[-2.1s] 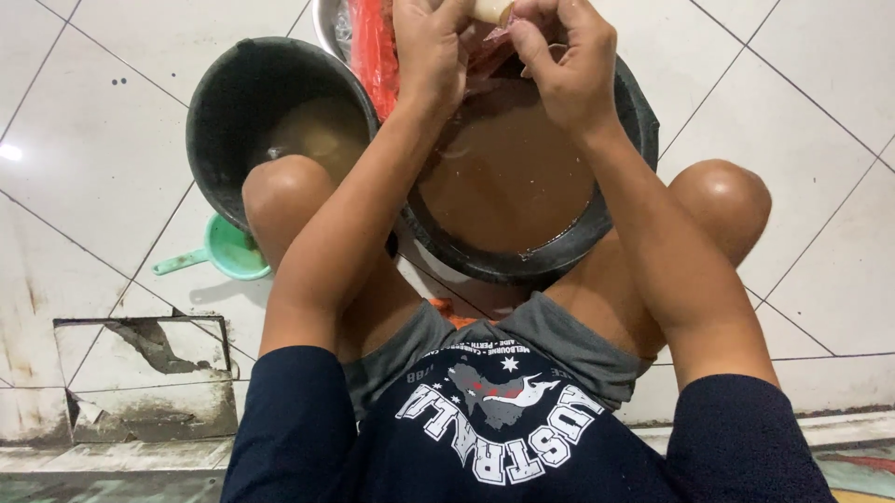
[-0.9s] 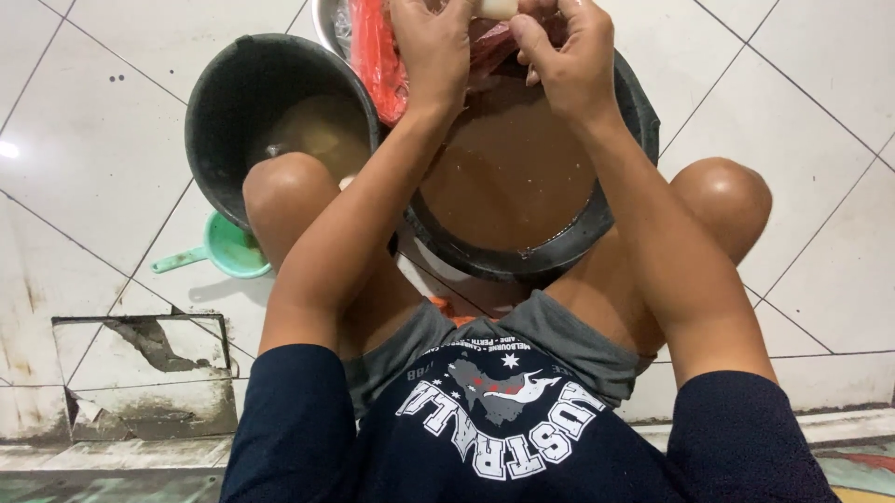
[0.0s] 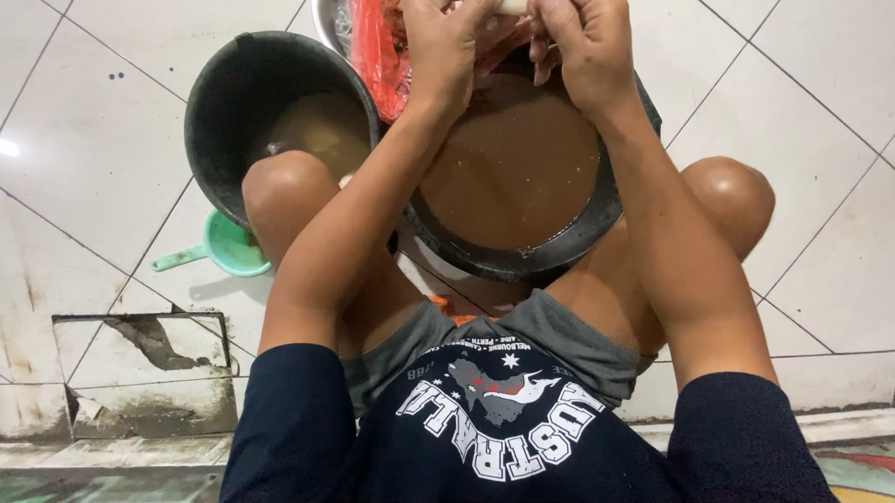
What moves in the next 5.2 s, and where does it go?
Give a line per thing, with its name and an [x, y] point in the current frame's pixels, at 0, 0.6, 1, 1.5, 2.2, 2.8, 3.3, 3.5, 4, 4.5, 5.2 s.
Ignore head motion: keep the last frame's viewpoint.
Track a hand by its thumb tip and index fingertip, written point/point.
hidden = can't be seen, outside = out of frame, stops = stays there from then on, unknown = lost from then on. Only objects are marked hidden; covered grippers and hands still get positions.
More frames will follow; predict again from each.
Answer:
pale piece of raw squid: [509, 6] [511, 7] [510, 5] [509, 2] outside [511, 1] outside [509, 0] [510, 2] [503, 6] [463, 123]
left hand: outside/[472, 10] outside/[454, 13] outside/[471, 0] outside outside outside outside outside outside outside [462, 114]/[456, 116]
right hand: outside/[536, 28] outside/[544, 23] [542, 8]/[535, 25] [541, 5]/[531, 18] outside/[567, 32] [541, 5]/[540, 20] [530, 6]/[527, 22] [528, 9]/[526, 24] [538, 16]/[538, 29] [544, 28]/[538, 48] [560, 169]/[562, 164]

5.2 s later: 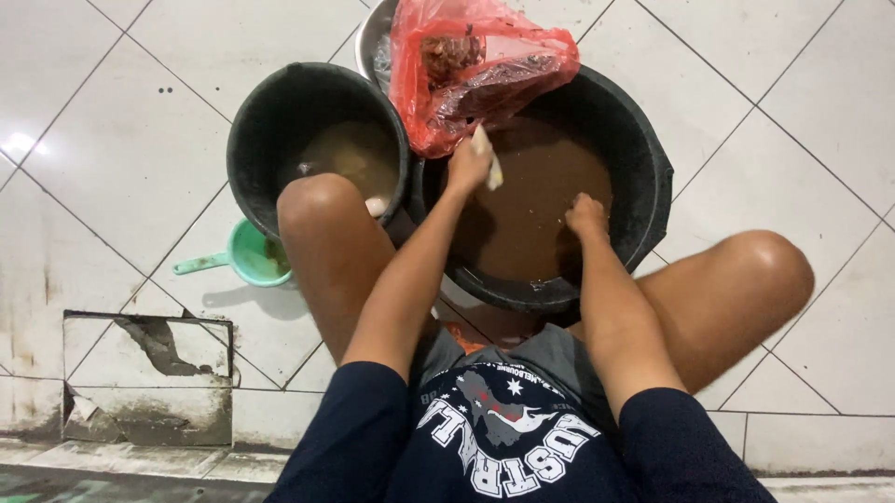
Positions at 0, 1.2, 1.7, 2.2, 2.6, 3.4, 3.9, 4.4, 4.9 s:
pale piece of raw squid: [488, 156] [500, 201] [513, 207] [520, 195] [513, 182] [539, 137] [534, 104] [552, 72] [562, 74]
left hand: [489, 147]/[481, 149] [498, 195]/[505, 193] [510, 198]/[517, 202] [519, 184]/[517, 189] [507, 178]/[512, 176] [529, 124]/[536, 127] [547, 72]/[540, 84] [547, 45]/[555, 49] [553, 47]/[563, 61]
right hand: [576, 207]/[577, 202] [498, 187]/[497, 184] [525, 182]/[524, 195] [522, 172]/[526, 188] [515, 174]/[515, 176] [541, 124]/[542, 128] [561, 81]/[559, 77] [566, 62]/[570, 61] [587, 52]/[578, 63]

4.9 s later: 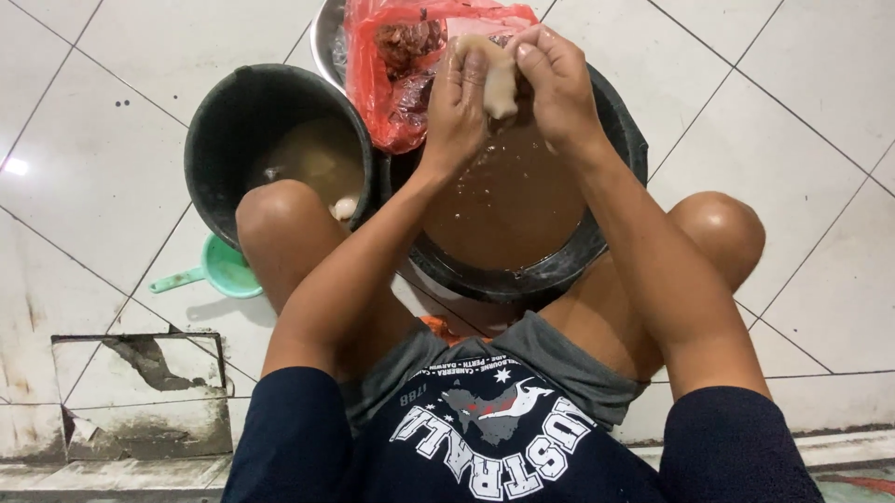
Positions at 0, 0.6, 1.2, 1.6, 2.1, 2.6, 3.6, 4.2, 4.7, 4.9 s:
pale piece of raw squid: [495, 75] [505, 69] [502, 76] [499, 65] [488, 68] [494, 92] [488, 76] [497, 50] [504, 40] [503, 41]
left hand: [479, 50]/[495, 61] [520, 90]/[504, 47] [499, 68]/[517, 51] [510, 81]/[519, 55] [491, 53]/[492, 64] [485, 94]/[486, 74] [474, 61]/[474, 47] [467, 55]/[465, 36] [468, 67]/[470, 49] [468, 66]/[467, 48]
right hand: [520, 49]/[512, 62] [523, 40]/[527, 39] [525, 57]/[517, 41] [516, 60]/[523, 57] [511, 55]/[514, 55] [516, 73]/[504, 76] [521, 57]/[514, 64] [549, 50]/[541, 56] [563, 45]/[554, 48] [564, 40]/[553, 46]

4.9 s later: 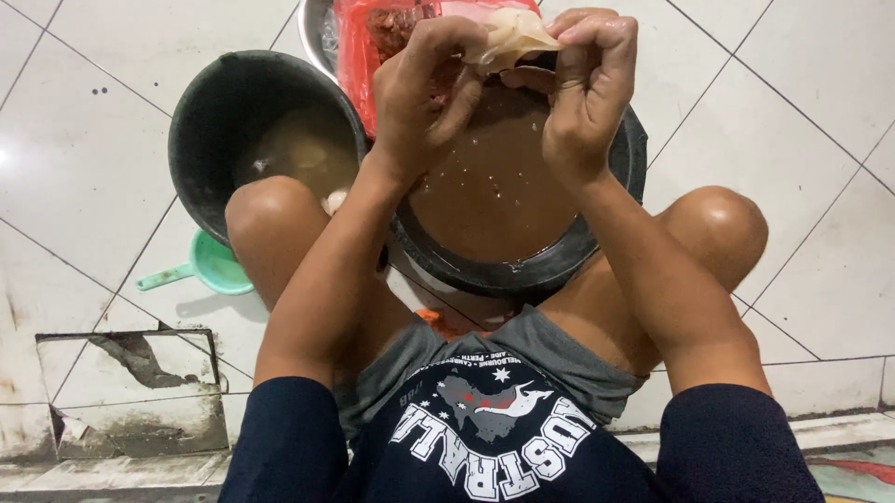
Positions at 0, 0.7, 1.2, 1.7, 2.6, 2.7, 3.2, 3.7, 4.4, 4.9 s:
pale piece of raw squid: [512, 36] [496, 70] [489, 64] [488, 75] [483, 73] [485, 66] [485, 59] [484, 57] [484, 59] [494, 73]
left hand: [474, 62]/[473, 44] [468, 65]/[492, 39] [494, 45]/[484, 47] [493, 59]/[496, 58] [487, 40]/[490, 52] [480, 33]/[481, 55] [474, 25]/[484, 36] [467, 23]/[477, 35] [478, 35]/[478, 50] [502, 53]/[498, 50]
right hand: [579, 37]/[566, 42] [508, 37]/[516, 53] [504, 39]/[515, 44] [499, 57]/[500, 45] [497, 51]/[510, 47] [491, 58]/[500, 41] [505, 58]/[500, 34] [497, 58]/[500, 27] [502, 52]/[508, 33] [518, 31]/[520, 61]

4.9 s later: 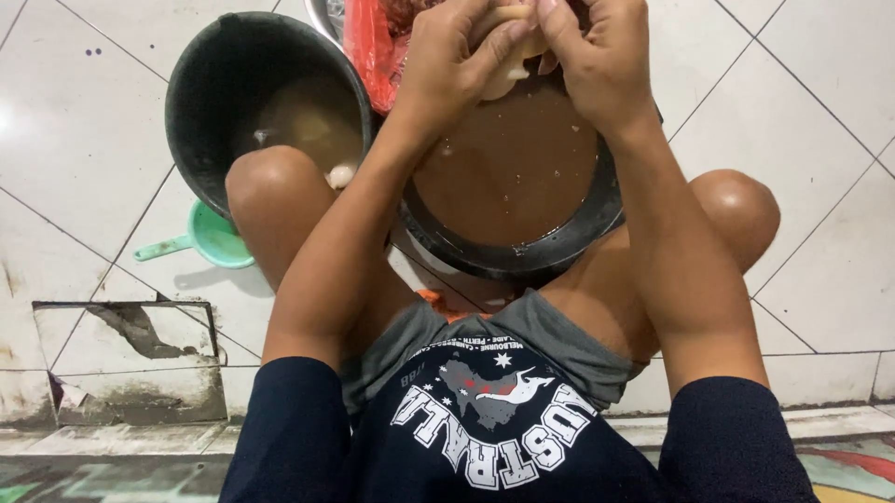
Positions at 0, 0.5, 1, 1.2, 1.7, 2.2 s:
pale piece of raw squid: [513, 42] [517, 56] [511, 56] [515, 57] [523, 63] [510, 64]
left hand: [524, 20]/[519, 16] [521, 35]/[526, 20] [510, 33]/[522, 25] [516, 34]/[514, 27] [495, 26]/[499, 54] [497, 25]/[467, 53]
right hand: outside/[542, 30] outside/[556, 25] [536, 15]/[537, 31] [548, 15]/[549, 50] [545, 27]/[577, 50] [530, 46]/[571, 52]

